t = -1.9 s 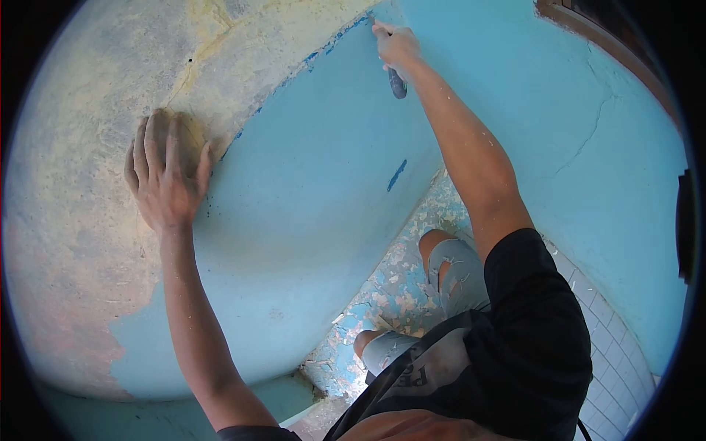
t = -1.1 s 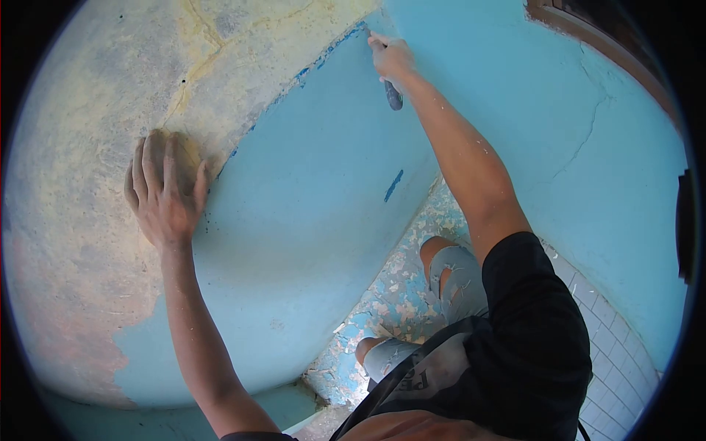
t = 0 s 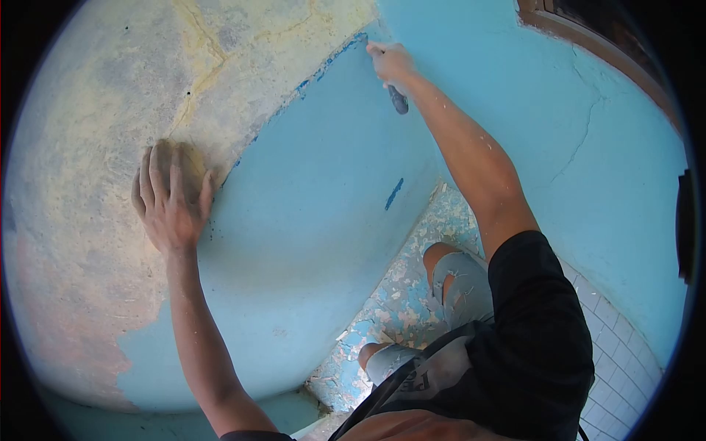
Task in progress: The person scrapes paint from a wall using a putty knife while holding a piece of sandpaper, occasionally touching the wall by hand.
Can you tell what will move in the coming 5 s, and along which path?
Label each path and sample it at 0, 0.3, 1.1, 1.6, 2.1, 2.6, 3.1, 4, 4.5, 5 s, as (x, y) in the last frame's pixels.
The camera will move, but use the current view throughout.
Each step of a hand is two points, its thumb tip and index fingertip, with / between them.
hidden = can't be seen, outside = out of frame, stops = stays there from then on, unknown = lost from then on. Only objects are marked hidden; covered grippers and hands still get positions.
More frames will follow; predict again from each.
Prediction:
putty knife with black and green handle: (388, 77) (390, 75) (390, 68) (390, 69) (387, 71) (389, 69) (391, 65) (412, 202) (468, 237) (466, 243)
left hand: (204, 169)/(176, 144) (203, 169)/(176, 143) (204, 170)/(176, 142) (204, 169)/(176, 142) (204, 169)/(176, 143) (203, 170)/(176, 143) (203, 169)/(176, 142) (205, 166)/(180, 135) (355, 132)/(345, 96) (257, 228)/(253, 193)
right hand: (370, 45)/(369, 44) (372, 44)/(370, 43) (379, 40)/(375, 39) (378, 40)/(376, 38) (372, 38)/(372, 34) (377, 37)/(374, 35) (376, 32)/(374, 32) (389, 180)/(394, 184) (464, 205)/(454, 219) (457, 209)/(448, 217)

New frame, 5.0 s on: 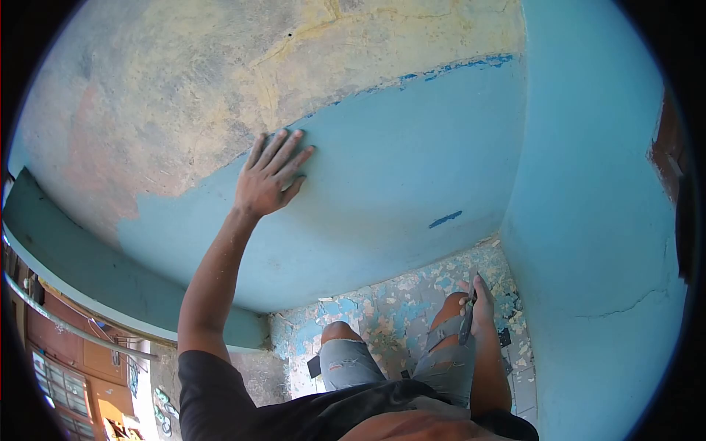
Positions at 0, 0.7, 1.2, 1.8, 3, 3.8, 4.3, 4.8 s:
putty knife with black and green handle: (469, 308) (390, 124) (384, 112) (383, 129) (388, 123) (387, 121) (398, 122) (409, 118)
left hand: (301, 177)/(312, 147) (228, 175)/(220, 147) stops
right hand: (482, 274)/(473, 274) (370, 124)/(379, 98) (364, 109)/(374, 85) (360, 124)/(377, 102) (360, 123)/(410, 92) (357, 116)/(409, 90) (369, 115)/(422, 93) (381, 105)/(431, 89)

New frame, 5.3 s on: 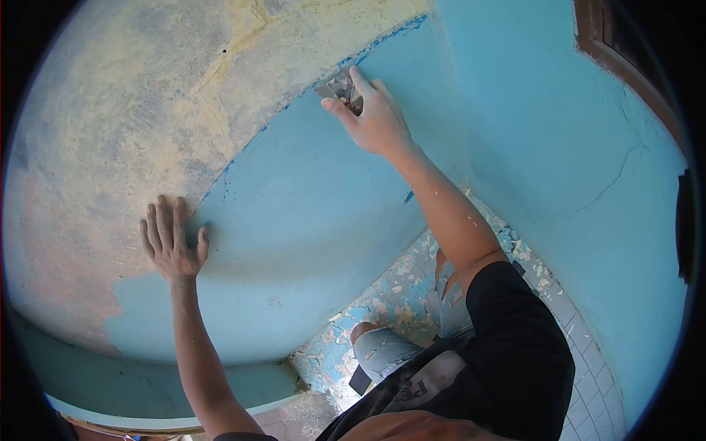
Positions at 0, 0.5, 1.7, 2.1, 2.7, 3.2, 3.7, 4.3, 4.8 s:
putty knife with black and green handle: (352, 101) (350, 104) (347, 107) (354, 109) (361, 99) (365, 90) (368, 82) (363, 81) (405, 305)
left hand: (201, 224)/(177, 197) (201, 224)/(176, 197) (201, 223)/(176, 197) (201, 224)/(177, 197) (200, 224)/(176, 199) (197, 227)/(175, 201) (197, 226)/(176, 200) (196, 226)/(174, 200) (213, 213)/(180, 191)
right hand: (321, 109)/(355, 76) (323, 108)/(358, 73) (321, 118)/(353, 78) (331, 108)/(363, 71) (335, 101)/(367, 63) (332, 90)/(369, 57) (337, 78)/(376, 48) (333, 78)/(372, 47) (385, 276)/(384, 282)

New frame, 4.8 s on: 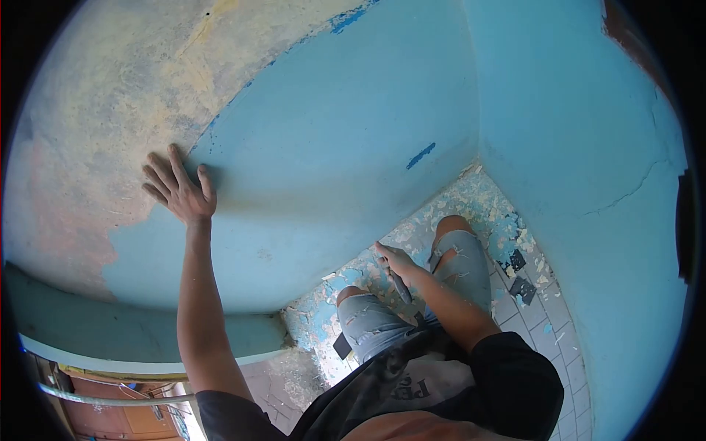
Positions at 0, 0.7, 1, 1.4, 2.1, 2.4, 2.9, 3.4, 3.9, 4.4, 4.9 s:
putty knife with black and green handle: (393, 275) (405, 271) (407, 273) (406, 273) (410, 274) (412, 274) (320, 103) (308, 91) (294, 101) (293, 92) (289, 88)
left hand: (199, 165)/(169, 145) (247, 153)/(222, 127) (229, 144)/(203, 128) (231, 144)/(200, 136) (196, 177)/(173, 150) (152, 201)/(125, 187) (148, 203)/(122, 190) (140, 146)/(117, 128) stops
right hand: (375, 242)/(375, 248) (396, 243)/(398, 249) (396, 246)/(398, 249) (394, 247)/(397, 256) (397, 251)/(402, 255) (397, 251)/(401, 253) (289, 112)/(327, 62) (278, 105)/(314, 49) (263, 114)/(305, 56) (262, 105)/(308, 48) (255, 103)/(303, 47)

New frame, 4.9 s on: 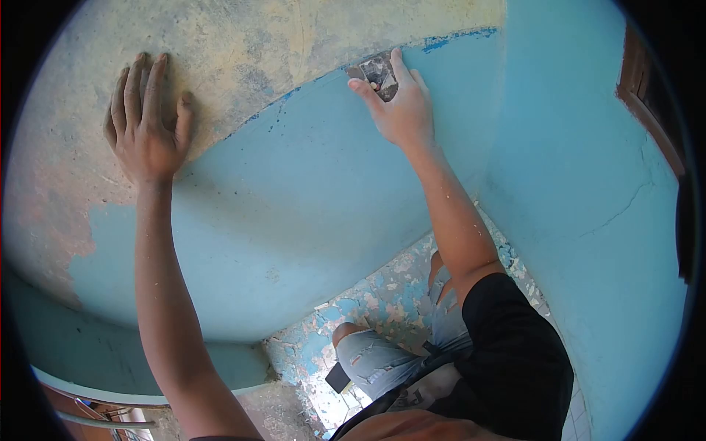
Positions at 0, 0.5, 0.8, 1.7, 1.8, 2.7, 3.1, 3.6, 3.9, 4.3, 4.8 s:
putty knife with black and green handle: (382, 88) (381, 93) (383, 89) (381, 97) (377, 108) (369, 105) (368, 92) (373, 90) (375, 97) (384, 91) (378, 93)
right hand: (348, 90)/(399, 55) (350, 91)/(398, 56) (348, 89)/(399, 56) (352, 100)/(398, 66) (352, 110)/(397, 74) (340, 108)/(384, 64) (340, 98)/(388, 58) (345, 96)/(393, 59) (347, 94)/(396, 61) (359, 83)/(406, 54) (353, 89)/(403, 62)

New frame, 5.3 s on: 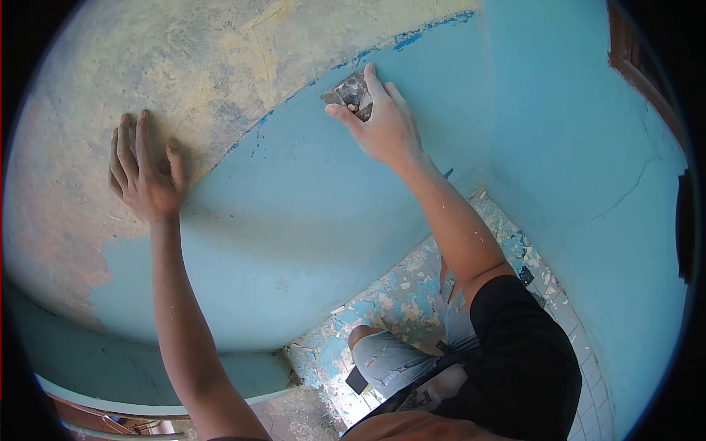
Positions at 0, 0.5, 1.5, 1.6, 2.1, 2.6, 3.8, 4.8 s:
putty knife with black and green handle: (359, 107) (369, 105) (402, 187) (405, 196) (412, 87) (410, 87) (400, 95) (400, 88)
right hand: (333, 102)/(382, 63) (342, 108)/(384, 65) (379, 168)/(385, 158) (387, 169)/(384, 171) (391, 56)/(413, 59) (385, 57)/(413, 63) (377, 63)/(404, 71) (372, 62)/(397, 74)

